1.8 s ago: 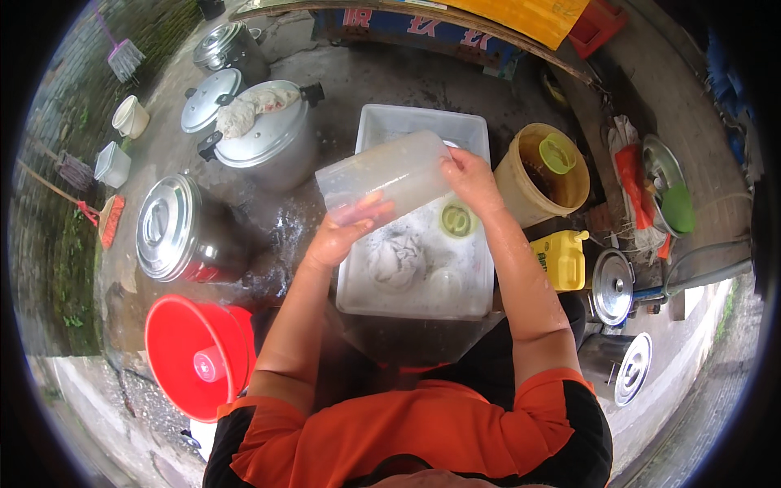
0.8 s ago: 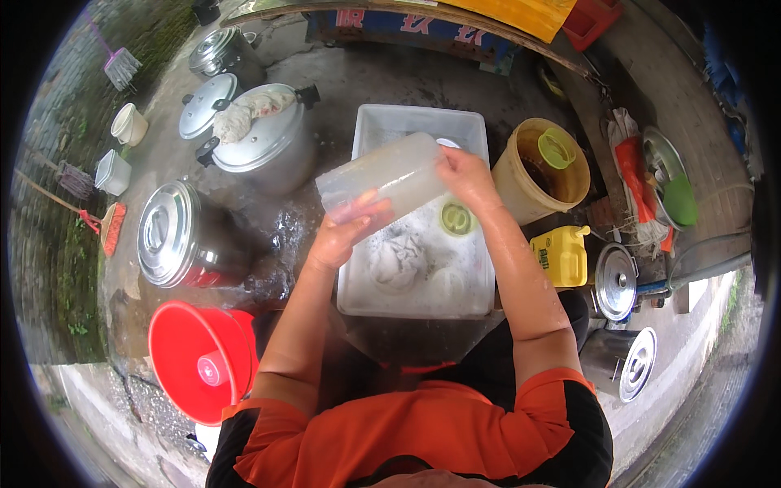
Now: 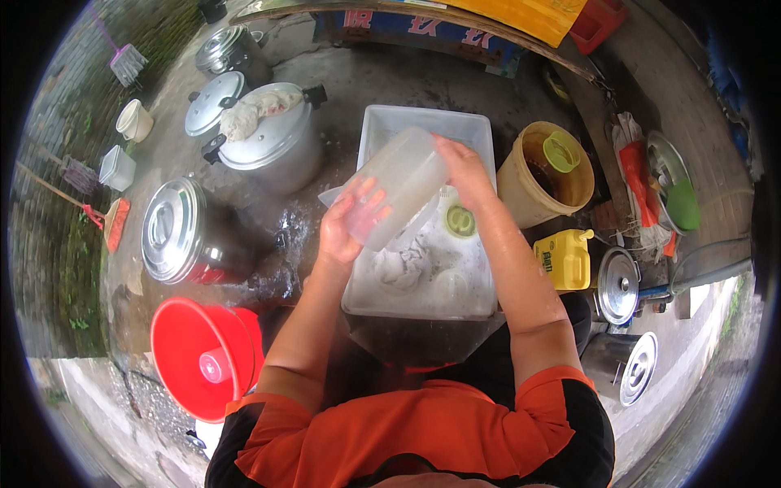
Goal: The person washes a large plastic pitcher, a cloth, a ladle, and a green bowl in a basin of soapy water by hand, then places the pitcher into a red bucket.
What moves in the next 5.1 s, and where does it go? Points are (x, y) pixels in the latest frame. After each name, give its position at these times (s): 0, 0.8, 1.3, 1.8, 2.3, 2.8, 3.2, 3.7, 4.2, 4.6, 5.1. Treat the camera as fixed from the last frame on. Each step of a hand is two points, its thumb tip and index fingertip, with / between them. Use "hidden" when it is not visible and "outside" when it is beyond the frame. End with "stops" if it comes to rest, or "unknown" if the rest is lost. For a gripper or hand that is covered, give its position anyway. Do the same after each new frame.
translucent plastic pitcher: (394, 187) (384, 170) (374, 191) (383, 184) (395, 208) (391, 194) (394, 189) (380, 179) (390, 175) (383, 187) (382, 204)
white wash cloth: (404, 262) (404, 262) (415, 268) (388, 174) (429, 182) (451, 206) (432, 191) (426, 192) (407, 228) (426, 209) (419, 287)
left hand: (348, 195)/(362, 177) (333, 181)/(348, 174) (358, 188)/(358, 187) (391, 195)/(395, 187) (396, 214)/(399, 204) (352, 199)/(362, 196) (353, 201)/(367, 194) (393, 196)/(397, 184) (384, 195)/(388, 184) (393, 212)/(392, 203) (373, 204)/(368, 200)
right hand: (434, 145)/(430, 137) (419, 197)/(427, 187) (422, 281)/(420, 274) (394, 205)/(399, 187) (437, 166)/(450, 165) (451, 198)/(447, 186) (437, 179)/(436, 172) (434, 174)/(422, 170) (412, 218)/(411, 213) (433, 191)/(426, 188) (407, 300)/(400, 289)

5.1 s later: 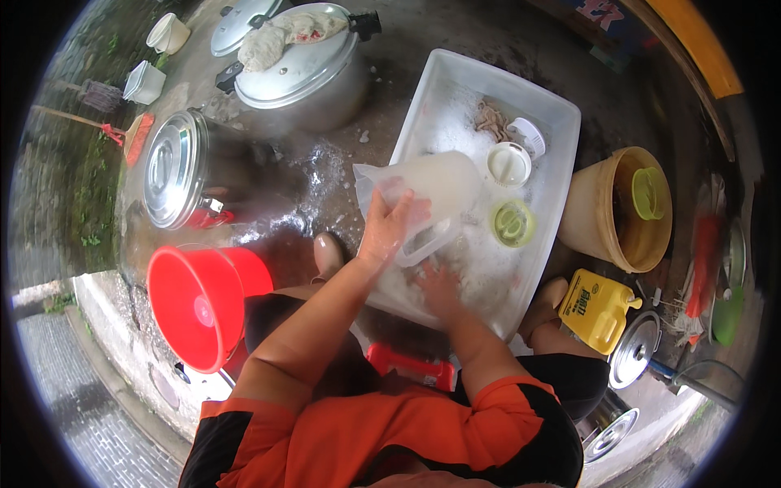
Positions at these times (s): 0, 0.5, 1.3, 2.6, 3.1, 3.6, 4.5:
translucent plastic pitcher: (421, 194) (418, 194) (441, 201) (381, 178) (168, 331) (191, 316) (195, 315)
white wash cloth: (442, 276) (470, 240) (452, 269) (452, 269) (452, 269) (452, 269) (457, 264)
left hand: (410, 194)/(406, 182) (418, 189)/(425, 183) (377, 171)/(392, 188) (400, 234)/(415, 230) (189, 317)/(194, 316) (193, 304)/(194, 303) (412, 181)/(415, 177)
right hand: (424, 286)/(420, 272) (473, 234)/(470, 217) (469, 265)/(485, 247) (429, 274)/(438, 242) (482, 275)/(486, 253) (467, 293)/(466, 278) (470, 271)/(468, 272)

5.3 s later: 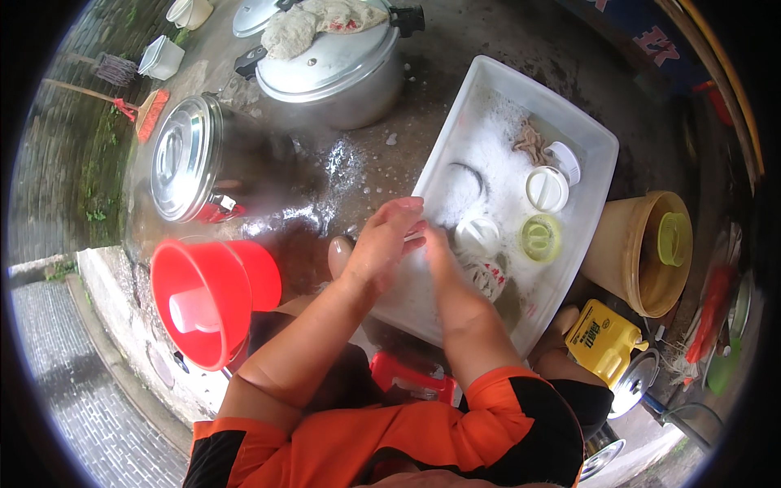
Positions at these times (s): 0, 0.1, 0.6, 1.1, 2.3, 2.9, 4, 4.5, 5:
white wash cloth: (483, 276) (483, 276) (483, 276) (469, 280) (546, 212) (492, 268) (487, 281) (481, 255) (453, 250)
metal ladle: (459, 189) (442, 191) (440, 221) (420, 208) (506, 255) (489, 217) (446, 180) (442, 218) (445, 214)
left hand: (397, 214)/(403, 208) (392, 215)/(399, 209) (435, 244)/(423, 230) (444, 228)/(446, 223) (513, 279)/(511, 275) (494, 250)/(508, 233) (426, 190)/(436, 192) (416, 198)/(459, 228) (425, 211)/(453, 233)
right hand: (412, 226)/(422, 227) (415, 233)/(422, 233) (428, 268)/(438, 259) (465, 304)/(478, 286) (550, 180)/(534, 169) (481, 253)/(492, 218) (478, 286)/(484, 276) (493, 249)/(493, 204) (449, 203)/(469, 184)

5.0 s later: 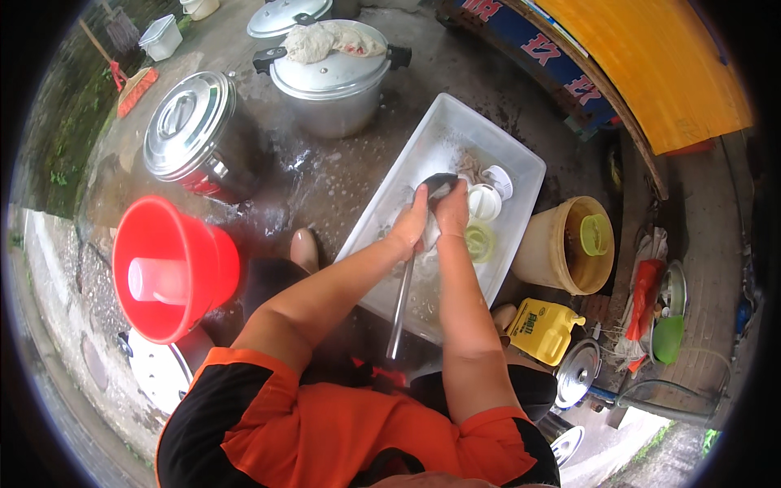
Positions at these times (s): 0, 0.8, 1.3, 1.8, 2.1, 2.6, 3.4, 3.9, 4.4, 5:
white wash cloth: (430, 228) (432, 288) (433, 225) (435, 285) (420, 286) (420, 286) (420, 286) (420, 286) (420, 286) (429, 282)
metal ladle: (434, 192) (417, 184) (429, 173) (460, 200) (431, 170) (278, 158) (175, 262) hidden hidden hidden
small green plastic bowl: (477, 242) (477, 242) (477, 242) (477, 242) (477, 242) (477, 242) (477, 242) (477, 242) (467, 244) (435, 189)
left hand: (419, 187)/(433, 213) (414, 183)/(419, 197) (429, 185)/(435, 187) (451, 205)/(446, 199) (435, 182)/(437, 177) (402, 153)/(368, 118) (278, 107)/(257, 98) (398, 156)/(392, 150) (443, 200)/(434, 194) (424, 198)/(406, 171)
right hand: (430, 194)/(447, 184) (434, 279)/(430, 276) (432, 221)/(446, 191) (404, 273)/(419, 250) (406, 270)/(432, 247) (362, 227)/(368, 212) (213, 245)/(210, 240) (435, 280)/(435, 275) (442, 257)/(448, 255) (408, 296)/(412, 274)

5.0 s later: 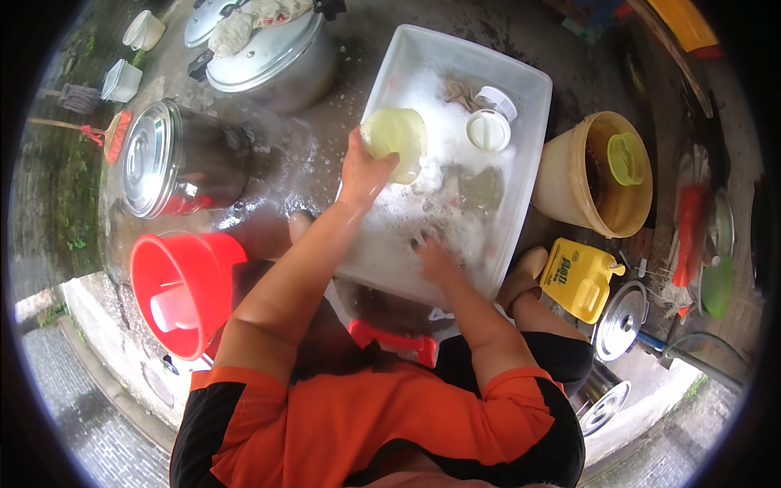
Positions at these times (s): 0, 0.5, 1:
white wash cloth: (437, 242) (464, 228) (408, 215)
small green plastic bowl: (395, 144) (385, 158) (372, 183)
left hand: (395, 154)/(369, 127) (385, 140)/(367, 124) (412, 171)/(406, 158)
right hand: (419, 259)/(420, 233) (492, 226)/(481, 202) (406, 198)/(420, 182)

